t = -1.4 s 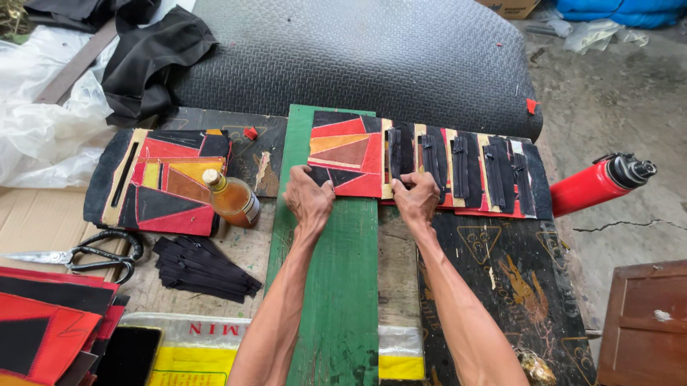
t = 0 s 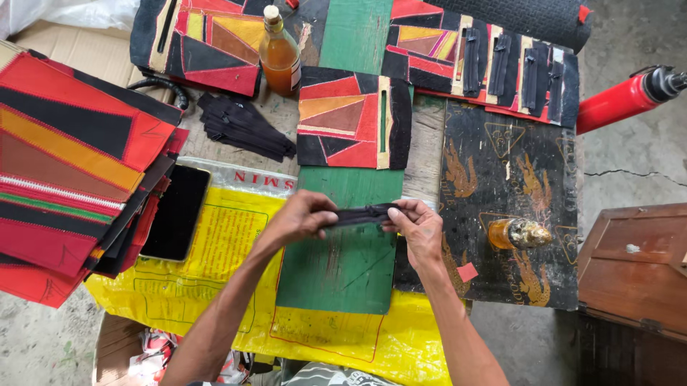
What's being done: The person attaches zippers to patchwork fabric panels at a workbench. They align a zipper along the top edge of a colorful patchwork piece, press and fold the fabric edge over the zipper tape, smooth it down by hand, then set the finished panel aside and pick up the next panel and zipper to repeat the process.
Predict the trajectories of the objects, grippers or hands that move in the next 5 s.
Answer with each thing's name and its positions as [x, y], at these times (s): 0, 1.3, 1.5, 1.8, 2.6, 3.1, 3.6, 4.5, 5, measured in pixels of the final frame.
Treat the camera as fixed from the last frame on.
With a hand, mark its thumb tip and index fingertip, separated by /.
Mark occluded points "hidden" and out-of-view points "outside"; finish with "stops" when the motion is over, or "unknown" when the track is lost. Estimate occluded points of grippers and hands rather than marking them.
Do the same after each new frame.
red and black patchwork panel: [353, 119] [353, 119] [353, 119] [353, 119] [353, 119] [353, 119] [353, 119] [353, 119] [407, 98]
black zipper: [363, 216] [351, 202] [349, 203] [348, 202] [346, 201] [336, 199] [335, 200] [344, 199] [344, 199]
left hand: [339, 216]/[341, 213] [358, 212]/[358, 207] [359, 210]/[357, 206] [359, 198]/[359, 194] [358, 194]/[357, 190] [310, 174]/[304, 169] [310, 185]/[302, 172] [375, 162]/[379, 104] [355, 135]/[368, 103]
right hand: [388, 205]/[390, 198] [372, 201]/[375, 189] [369, 203]/[373, 191] [379, 203]/[382, 191] [379, 196]/[380, 183] [355, 200]/[357, 182] [354, 201]/[355, 183] [404, 150]/[417, 128] [443, 164]/[449, 148]

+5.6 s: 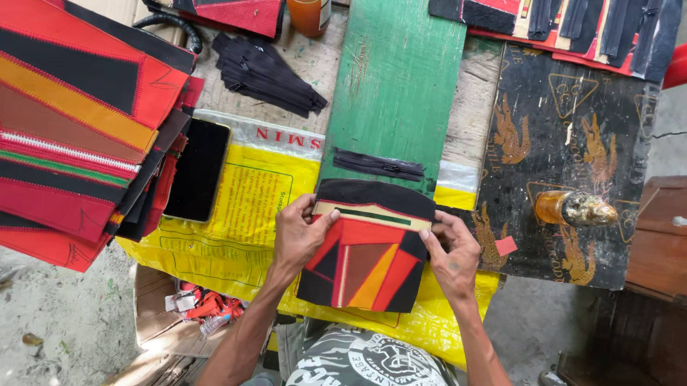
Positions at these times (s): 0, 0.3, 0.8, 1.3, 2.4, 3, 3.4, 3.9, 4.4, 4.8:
red and black patchwork panel: [367, 246] [366, 240] [366, 240] [364, 239] [380, 194] [377, 188] stops
left hand: [333, 214]/[326, 207] [334, 202]/[326, 188] [334, 205]/[326, 190] [330, 205]/[323, 191] [355, 162]/[346, 148] [355, 155]/[347, 142] [355, 155]/[346, 142] [355, 155]/[346, 143] [356, 155]/[347, 142] [368, 154]/[361, 139]
right hand: [423, 231]/[432, 215] [423, 222]/[430, 206] [425, 217]/[437, 198] [424, 218]/[435, 197] [436, 164]/[446, 156] [427, 156]/[439, 147] [426, 156]/[438, 147] [426, 156]/[438, 147] [426, 155]/[437, 145] [424, 153]/[428, 149]

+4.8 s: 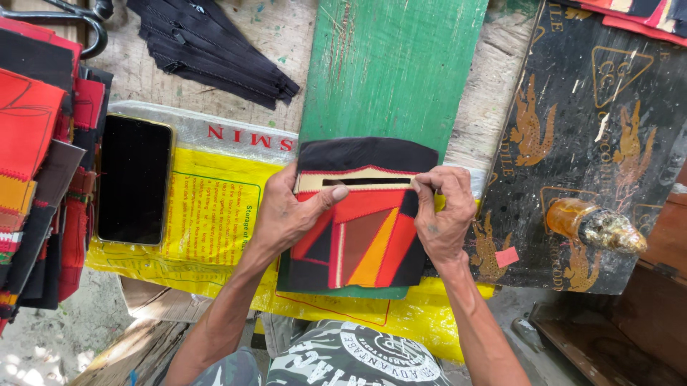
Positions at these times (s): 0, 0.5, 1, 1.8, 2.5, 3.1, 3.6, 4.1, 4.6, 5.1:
left hand: [344, 189]/[336, 163] [344, 182]/[344, 162] [346, 185]/[343, 162] [344, 182]/[341, 162] [348, 180]/[342, 160] [315, 152]/[351, 168] [347, 176]/[334, 161] [336, 174]/[334, 151] [335, 171]/[328, 149] [330, 169]/[326, 149]
right hand: [419, 178]/[424, 176] [410, 185]/[416, 178] [408, 187]/[415, 177] [403, 188]/[409, 178] [410, 187]/[409, 178] [418, 182]/[419, 177] [417, 185]/[409, 172] [417, 187]/[407, 171] [415, 186]/[402, 174] [413, 184]/[399, 170]

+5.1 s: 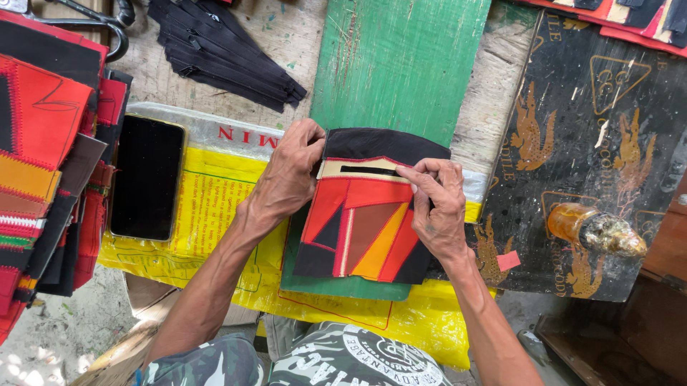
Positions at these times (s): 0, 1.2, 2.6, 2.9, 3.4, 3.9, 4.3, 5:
red and black patchwork panel: [370, 206] [368, 202] [363, 198] stops
left hand: [335, 167]/[332, 148] [309, 154]/[311, 130] [310, 154]/[306, 126] [308, 155]/[306, 125] [304, 156]/[302, 125] [301, 156]/[303, 123] [301, 155]/[302, 125] [298, 155]/[301, 139]
right hand: [415, 183]/[401, 169] [388, 179]/[382, 163] [362, 179]/[352, 160] [359, 179]/[352, 160] [358, 177]/[348, 158] [340, 170]/[340, 154] [337, 170]/[333, 153] [331, 172]/[324, 153]

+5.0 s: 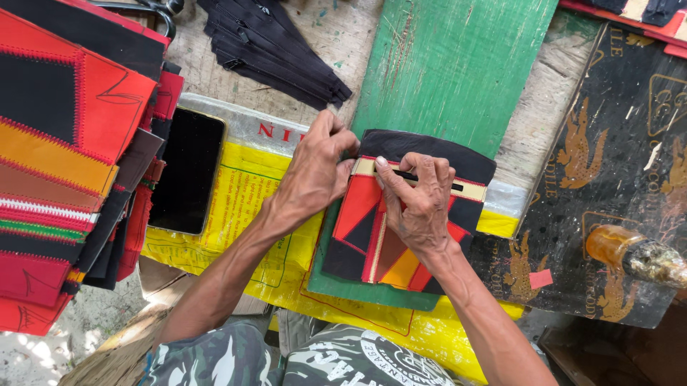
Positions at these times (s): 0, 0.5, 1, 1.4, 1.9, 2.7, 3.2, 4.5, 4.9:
red and black patchwork panel: [408, 211] [408, 214] [411, 219] [415, 221] [429, 219] [420, 228] [425, 240] [449, 117] [445, 111]
black zipper: [414, 177] [416, 179] [419, 183] [425, 185] [442, 182] [433, 188] [440, 202] [420, 170] [417, 159]
left hand: [348, 160]/[354, 144] [369, 166]/[351, 166] [372, 176]/[379, 151] [387, 187]/[400, 173] [429, 193]/[441, 180] [380, 183]/[384, 174] [388, 195]/[379, 162] [428, 245]/[438, 203] [376, 203]/[372, 169]
right hand: [380, 180]/[377, 160] [382, 183]/[379, 162] [386, 179]/[378, 165] [417, 188]/[410, 174] [474, 193]/[479, 181] [472, 203]/[502, 173] [493, 201]/[515, 185] [453, 230]/[449, 213] [456, 223]/[452, 210]

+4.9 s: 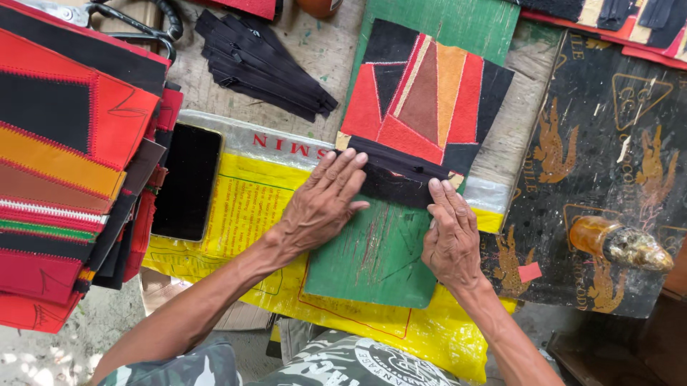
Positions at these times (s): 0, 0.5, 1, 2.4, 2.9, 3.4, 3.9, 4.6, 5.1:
red and black patchwork panel: [420, 116] [436, 125] [430, 117] [434, 121] [431, 119] [431, 119] [424, 122] [425, 130] [423, 143]
black zipper: [398, 161] [417, 172] [409, 162] [412, 165] [407, 165] [405, 165] [399, 167] [399, 175] [400, 186]
left hand: [364, 203]/[358, 171] [407, 167]/[399, 142] [421, 154]/[421, 127] [425, 157]/[423, 124] [357, 134]/[350, 104] [412, 230]/[419, 200] [362, 206]/[356, 183] [349, 164]/[355, 159] [345, 167]/[354, 162]
right hand: [438, 218]/[433, 205] [457, 174]/[486, 155] [429, 162]/[476, 135] [434, 165]/[476, 136] [456, 174]/[472, 137] [438, 215]/[431, 191] [450, 195]/[448, 183] [450, 195]/[450, 188] [475, 179]/[492, 146]

